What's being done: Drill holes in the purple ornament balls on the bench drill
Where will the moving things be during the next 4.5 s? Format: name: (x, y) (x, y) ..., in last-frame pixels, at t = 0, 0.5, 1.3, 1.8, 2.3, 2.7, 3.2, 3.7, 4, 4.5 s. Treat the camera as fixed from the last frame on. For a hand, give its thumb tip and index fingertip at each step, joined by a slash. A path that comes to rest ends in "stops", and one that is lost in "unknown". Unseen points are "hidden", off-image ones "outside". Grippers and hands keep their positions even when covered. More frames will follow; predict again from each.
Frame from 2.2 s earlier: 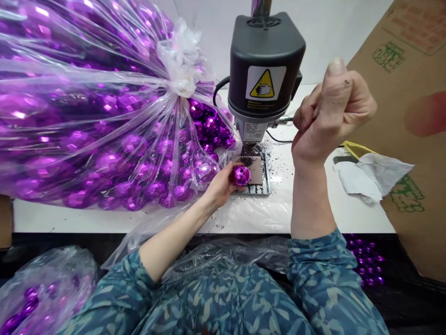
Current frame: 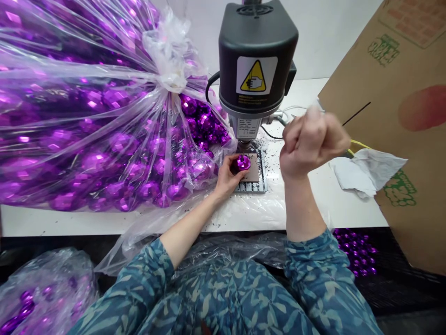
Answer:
purple faceted ornament ball: (243, 163) (236, 215) hidden hidden hidden hidden hidden hidden hidden hidden
purple faceted ornament ball: hidden hidden hidden (234, 165) (230, 173) (232, 165) (237, 163) (238, 160) (239, 161) (245, 164)
metal drill feed lever: (280, 119) (280, 117) (284, 116) (284, 117) (285, 118) (285, 117) (287, 113) stops
left hand: (248, 171)/(239, 157) (244, 219)/(238, 203) (219, 155)/(217, 152) (234, 164)/(229, 158) (223, 167)/(226, 166) (235, 166)/(229, 158) (242, 167)/(235, 155) (240, 162)/(235, 152) (240, 164)/(235, 153) (251, 170)/(243, 156)
right hand: (308, 109)/(301, 148) (345, 62)/(312, 115) (333, 61)/(312, 120) (338, 61)/(310, 122) (350, 58)/(316, 119) (346, 64)/(311, 122) outside/(320, 84) (329, 16)/(322, 77) (327, 15)/(322, 76) (332, 8)/(319, 77)

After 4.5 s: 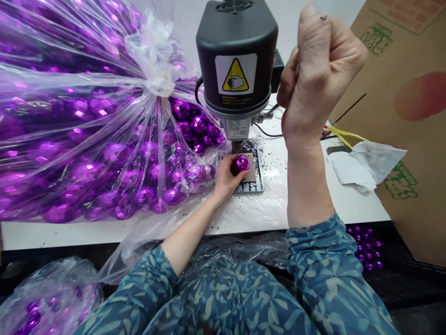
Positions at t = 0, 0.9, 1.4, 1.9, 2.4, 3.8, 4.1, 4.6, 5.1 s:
purple faceted ornament ball: (241, 164) (239, 163) (239, 163) (239, 163) (245, 247) hidden hidden hidden hidden
metal drill feed lever: (274, 108) (268, 117) (270, 121) (268, 113) (270, 111) stops
left hand: (247, 170)/(238, 156) (245, 170)/(235, 156) (245, 170)/(235, 157) (244, 169)/(234, 157) (247, 256)/(251, 242) (224, 161)/(228, 157) (227, 162)/(226, 157) (229, 164)/(224, 156) (232, 164)/(227, 154)
right hand: outside/(305, 70) (304, 89)/(296, 139) (289, 129)/(293, 156) (320, 18)/(301, 106) (316, 17)/(312, 74) outside/(312, 77) (315, 11)/(308, 79) outside/(309, 78) unknown

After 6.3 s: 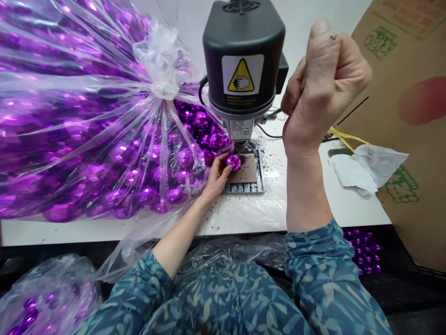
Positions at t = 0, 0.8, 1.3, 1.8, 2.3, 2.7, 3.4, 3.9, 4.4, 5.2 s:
purple faceted ornament ball: (233, 163) (240, 164) (241, 164) (241, 164) (241, 163) (241, 201) hidden hidden hidden hidden
purple faceted ornament ball: hidden hidden hidden hidden hidden hidden hidden (229, 173) (239, 176) (234, 163)
metal drill feed lever: (276, 112) (275, 111) (273, 117) (275, 122) (275, 122) (273, 116) (271, 114) (274, 115) stops
left hand: (231, 165)/(228, 154) (244, 171)/(237, 157) (244, 171)/(236, 157) (244, 171)/(237, 157) (245, 171)/(238, 157) (248, 208)/(246, 195) (216, 149)/(221, 134) (232, 182)/(221, 162) (246, 183)/(235, 171) (237, 167)/(227, 160)
right hand: outside/(316, 84) outside/(316, 88) (315, 94)/(300, 138) (298, 125)/(295, 155) (290, 128)/(298, 157) (319, 43)/(310, 96) (321, 45)/(300, 106) (330, 45)/(303, 104) (334, 53)/(305, 111) (365, 56)/(311, 112)

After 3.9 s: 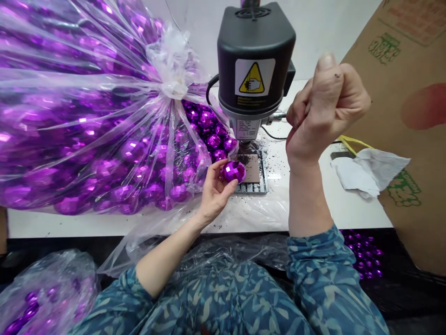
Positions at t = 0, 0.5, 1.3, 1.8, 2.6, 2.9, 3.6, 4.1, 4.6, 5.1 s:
purple faceted ornament ball: (234, 172) (243, 176) (239, 163) (241, 162) (243, 164) (244, 163) (244, 161) (244, 162) (243, 196) (242, 228)
metal drill feed lever: (282, 116) (283, 118) (284, 117) (286, 118) (283, 115) (280, 116) (280, 120) (280, 126) (280, 113) (279, 113)
left hand: (237, 181)/(226, 161) (249, 183)/(239, 171) (241, 167)/(230, 161) (239, 164)/(234, 155) (246, 171)/(238, 158) (248, 170)/(240, 157) (248, 171)/(240, 157) (249, 170)/(241, 157) (250, 206)/(248, 193) (227, 166)/(238, 162)
right hand: (339, 54)/(309, 107) (343, 61)/(312, 114) (371, 65)/(318, 115) (343, 61)/(314, 118) (359, 58)/(316, 117) (336, 67)/(317, 126) (311, 114)/(309, 149) (294, 137)/(302, 162) (325, 41)/(318, 94) (349, 26)/(318, 97)

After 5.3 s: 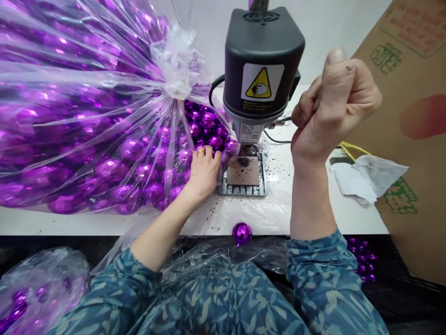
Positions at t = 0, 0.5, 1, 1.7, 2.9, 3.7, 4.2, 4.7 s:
purple faceted ornament ball: hidden (238, 174) (237, 165) (242, 167) (244, 166) (244, 166) (235, 255) hidden
left hand: (214, 162)/(221, 156) (233, 169)/(236, 164) (238, 165)/(234, 156) (249, 170)/(242, 158) (250, 171)/(242, 160) (250, 171)/(241, 159) (247, 254)/(247, 238) (220, 163)/(227, 154)
right hand: (355, 48)/(321, 105) (364, 33)/(321, 107) (380, 50)/(323, 111) (380, 60)/(324, 109) (312, 127)/(306, 157) (335, 75)/(315, 131) (353, 25)/(324, 105) (366, 47)/(321, 106)

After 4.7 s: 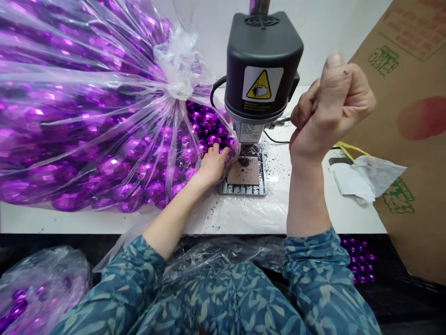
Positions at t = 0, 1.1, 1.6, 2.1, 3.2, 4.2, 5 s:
left hand: (221, 163)/(228, 154) (240, 170)/(229, 161) (237, 172)/(228, 158) (242, 171)/(235, 157) (241, 173)/(236, 157) (250, 175)/(241, 160) (250, 174)/(241, 160)
right hand: (360, 55)/(320, 108) (375, 61)/(320, 113) (374, 48)/(323, 115) (336, 12)/(327, 77) (345, 2)/(329, 77) outside/(326, 74) (326, 110)/(311, 152)

